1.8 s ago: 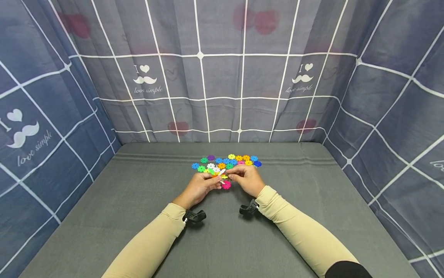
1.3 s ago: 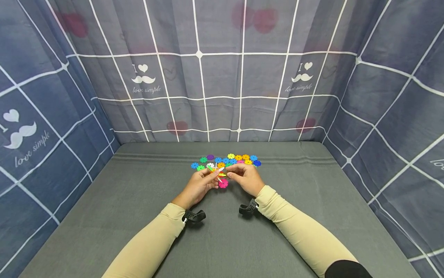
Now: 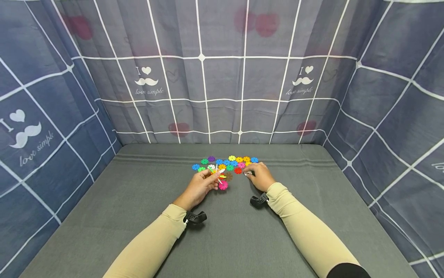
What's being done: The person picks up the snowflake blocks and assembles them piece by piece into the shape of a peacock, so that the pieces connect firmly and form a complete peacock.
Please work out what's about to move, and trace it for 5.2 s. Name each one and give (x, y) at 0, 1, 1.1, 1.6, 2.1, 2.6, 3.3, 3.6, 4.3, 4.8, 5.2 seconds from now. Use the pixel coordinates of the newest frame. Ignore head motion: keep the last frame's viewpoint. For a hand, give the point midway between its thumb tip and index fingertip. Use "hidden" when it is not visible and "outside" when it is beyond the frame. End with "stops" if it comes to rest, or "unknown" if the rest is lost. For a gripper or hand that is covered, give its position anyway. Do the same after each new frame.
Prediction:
white snowflake block: (247, 173) (237, 171) (235, 170) (233, 174) (231, 176) stops
left hand: (216, 177) (218, 180) (219, 180) (220, 182) stops
right hand: (243, 175) (234, 170) (233, 170) (231, 172) stops

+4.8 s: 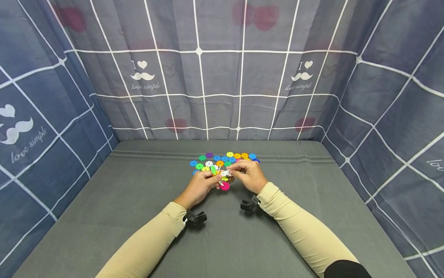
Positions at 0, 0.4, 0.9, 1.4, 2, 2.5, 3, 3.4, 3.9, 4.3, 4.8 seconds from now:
white snowflake block: (225, 174) (227, 174) (234, 165) (225, 171) (226, 173) (226, 174) (225, 173) (229, 168) (223, 162) (223, 165) (227, 171)
green snowflake block: hidden hidden hidden hidden hidden hidden hidden hidden (251, 167) (250, 173) (238, 167)
left hand: (219, 180) (220, 181) (217, 176) (218, 178) (219, 181) (221, 180) (221, 179) (218, 177) (214, 169) (213, 167) (217, 171)
right hand: (227, 171) (228, 172) (231, 166) (228, 169) (227, 171) (228, 172) (228, 172) (235, 159) (250, 170) (246, 176) (237, 166)

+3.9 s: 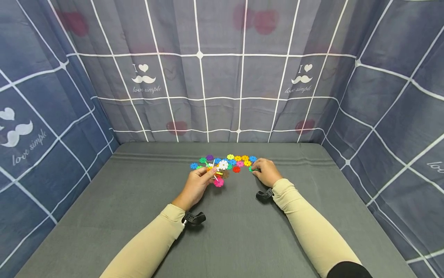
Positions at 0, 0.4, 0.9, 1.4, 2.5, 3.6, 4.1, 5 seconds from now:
multicolored snowflake block assembly: (218, 172) (217, 173) (220, 176) stops
white snowflake block: (223, 164) (224, 167) (228, 173) (232, 181) (232, 184) (230, 179) (227, 177) (228, 183)
green snowflake block: (251, 169) (251, 175) (239, 169) (231, 170) (230, 172) (228, 169) (226, 167) (229, 173)
left hand: (215, 172) (214, 170) (217, 173) (223, 179) (224, 181) (220, 176) (218, 175) (221, 178)
right hand: (250, 172) (247, 178) (238, 168) (232, 168) (229, 171) (235, 166) (236, 179) (236, 173)

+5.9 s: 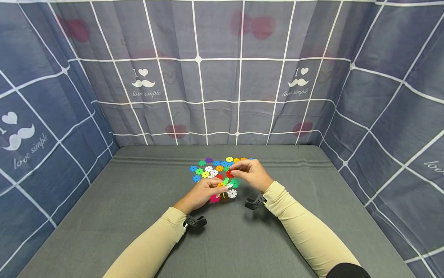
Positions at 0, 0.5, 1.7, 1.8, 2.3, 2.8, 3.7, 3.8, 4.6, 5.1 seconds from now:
multicolored snowflake block assembly: (224, 189) (224, 190) (220, 178) (219, 176) (214, 171) (211, 167) stops
white snowflake block: (232, 193) (232, 194) (228, 179) (227, 176) (222, 169) (217, 161) (212, 157) stops
green snowflake block: (235, 183) (235, 185) (226, 170) (225, 166) (216, 161) (209, 156) (201, 157) stops
red snowflake block: (230, 175) (229, 177) (217, 167) (215, 165) (207, 160) (199, 160) (194, 165) stops
dark blue snowflake block: hidden hidden (254, 167) (254, 167) (256, 169) (255, 170) (228, 174) stops
left hand: (226, 190) (226, 192) (217, 177) (215, 175) (210, 170) (207, 169) (206, 170) (206, 170) (211, 169) (213, 170)
right hand: (228, 173) (227, 176) (244, 167) (246, 168) (252, 170) (250, 173) (227, 175) stops

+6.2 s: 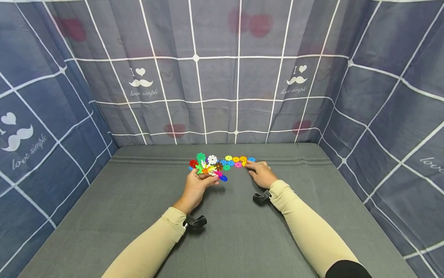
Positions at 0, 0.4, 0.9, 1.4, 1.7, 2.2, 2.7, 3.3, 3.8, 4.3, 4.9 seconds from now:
white snowflake block: (212, 160) (215, 161) (216, 162) (216, 162) (216, 163) (217, 164) (219, 164) (214, 167) stops
red snowflake block: (194, 164) (195, 164) (196, 164) (196, 164) (197, 164) (197, 164) (198, 164) (194, 169) stops
dark blue snowflake block: (224, 178) (224, 180) (225, 181) (225, 182) (225, 182) (225, 183) (225, 184) (223, 187) stops
yellow-orange snowflake block: (245, 164) (245, 174) (247, 173) (230, 175) (228, 177) (227, 179) (225, 180) stops
light blue snowflake block: (251, 160) (251, 160) (251, 160) (251, 160) (251, 160) (251, 160) (251, 160) (251, 160) (250, 160) (251, 167) (236, 172)
right hand: (246, 168) (243, 175) (240, 176) (228, 176) (226, 179) (225, 180) (224, 182) (224, 182) (247, 167) (250, 169) (235, 173)

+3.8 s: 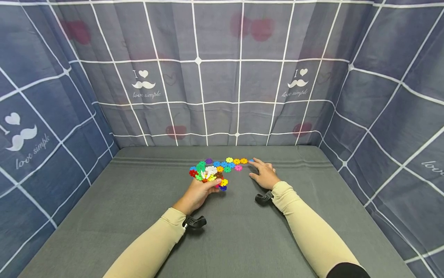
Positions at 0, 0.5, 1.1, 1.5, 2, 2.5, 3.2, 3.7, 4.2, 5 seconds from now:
light blue snowflake block: (251, 162) (252, 169) (237, 174) (226, 176) (226, 176) (224, 177) (224, 179) (225, 177) (223, 177) (223, 181)
pink snowflake block: (238, 168) (238, 168) (238, 168) (238, 168) (238, 168) (238, 168) (238, 168) (238, 168) (239, 172) (242, 179)
right hand: (248, 169) (251, 171) (236, 174) (227, 178) (226, 178) (224, 179) (223, 180) (225, 178) (230, 175) (236, 182)

